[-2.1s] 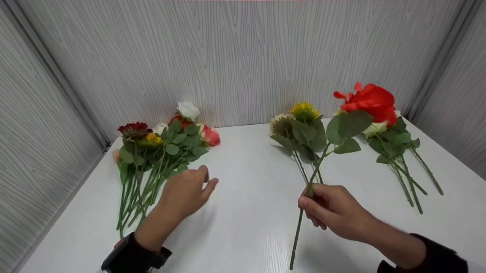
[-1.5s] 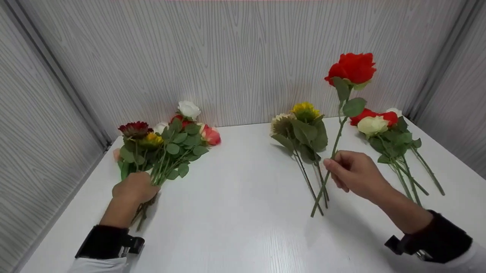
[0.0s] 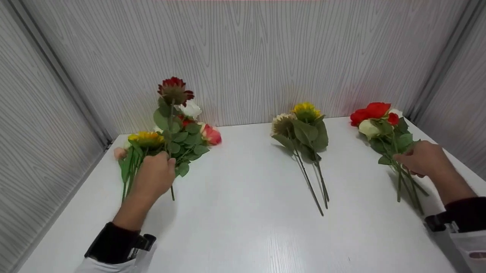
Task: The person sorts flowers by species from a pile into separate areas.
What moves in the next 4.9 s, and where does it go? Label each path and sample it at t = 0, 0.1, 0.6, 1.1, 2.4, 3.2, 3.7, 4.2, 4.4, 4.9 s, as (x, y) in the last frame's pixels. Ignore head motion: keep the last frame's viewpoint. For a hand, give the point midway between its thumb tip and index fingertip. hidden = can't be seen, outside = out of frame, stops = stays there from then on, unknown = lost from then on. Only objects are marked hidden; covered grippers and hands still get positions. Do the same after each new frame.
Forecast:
dark red sunflower: (171, 120) (181, 118) (257, 138) (337, 177) (314, 114) (304, 137) (302, 142) (293, 151) stops
pink tulip: (125, 180) (125, 180) (125, 180) (125, 180) (125, 180) (125, 180) (125, 174) (148, 155) (174, 157) (225, 170)
left hand: (169, 160) (178, 161) (234, 191) (274, 237) (268, 236) (137, 174) (127, 183) (149, 164) (175, 167) (221, 176)
right hand: (394, 158) (387, 154) (320, 181) (284, 218) (296, 208) (333, 179) (331, 191) (331, 198) (326, 196) (299, 200)

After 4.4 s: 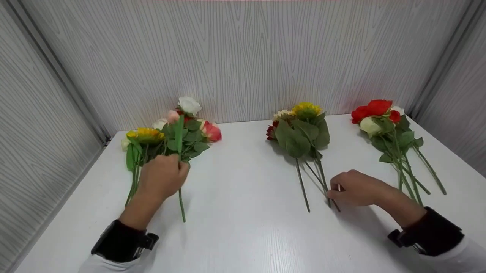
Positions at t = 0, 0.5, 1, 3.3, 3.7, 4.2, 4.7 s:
pink tulip: (178, 158) (228, 169) (239, 175) (241, 168) stops
white tulip: (133, 171) (133, 171) (133, 171) (115, 175) (114, 165) (198, 151) (233, 167)
left hand: (176, 165) (222, 174) (221, 202) (105, 199) (115, 171) (190, 171) (222, 191)
right hand: (328, 194) (301, 198) (315, 204) (322, 188) (328, 200) stops

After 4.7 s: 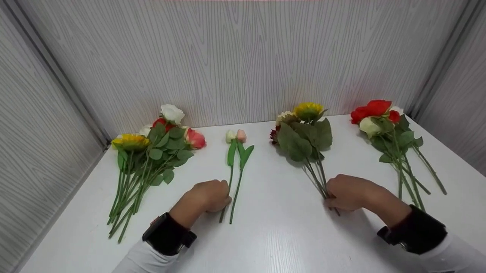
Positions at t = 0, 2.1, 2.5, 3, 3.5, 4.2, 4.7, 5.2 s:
pink tulip: hidden (112, 165) (159, 141) (225, 161) (237, 172) stops
left hand: (221, 193) (118, 178) (152, 165) (207, 181) (211, 203) (191, 192) unknown

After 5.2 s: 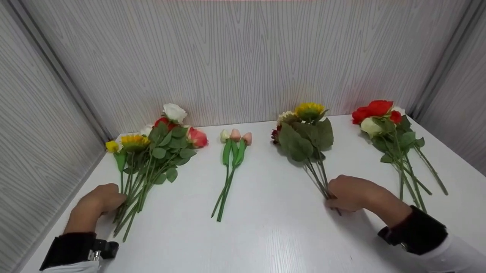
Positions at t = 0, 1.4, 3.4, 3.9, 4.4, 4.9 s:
yellow tulip: hidden (219, 161) (231, 167) stops
white rose: hidden hidden hidden (139, 154) (156, 134) (224, 138)
right hand: (329, 203) (329, 203) (328, 205) (328, 205) (328, 203) (314, 191)

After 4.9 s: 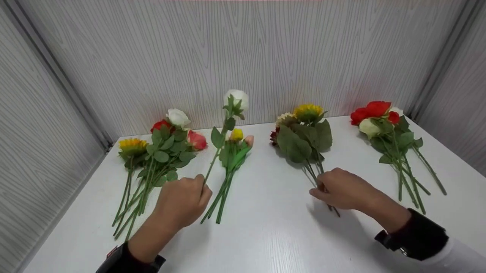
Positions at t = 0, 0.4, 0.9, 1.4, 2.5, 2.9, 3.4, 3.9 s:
white rose: (222, 140) (272, 158) (308, 144) (358, 94) (376, 138) (373, 143) stops
blue and white tulip: hidden hidden hidden hidden hidden (125, 173) (140, 140) (198, 135)
left hand: (197, 187) (238, 208) (277, 219) (197, 173) (120, 195) (125, 179) (137, 163) (186, 172)
right hand: (313, 193) (286, 205) (291, 193) (339, 149) (385, 160) (381, 166) (377, 165) (348, 158)

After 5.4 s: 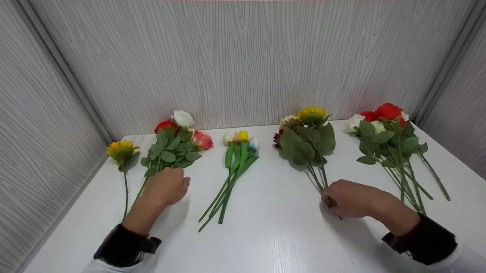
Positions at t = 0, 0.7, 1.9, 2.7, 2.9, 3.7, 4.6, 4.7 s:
yellow sunflower: (125, 171) (122, 172) (198, 125) (316, 144) (307, 135) (309, 144) stops
left hand: (181, 179) (118, 203) (190, 172) (285, 210) (270, 201) (147, 196) (147, 173) (147, 169)
right hand: (325, 208) (326, 209) (307, 190) (292, 196) (296, 186) (319, 168) stops

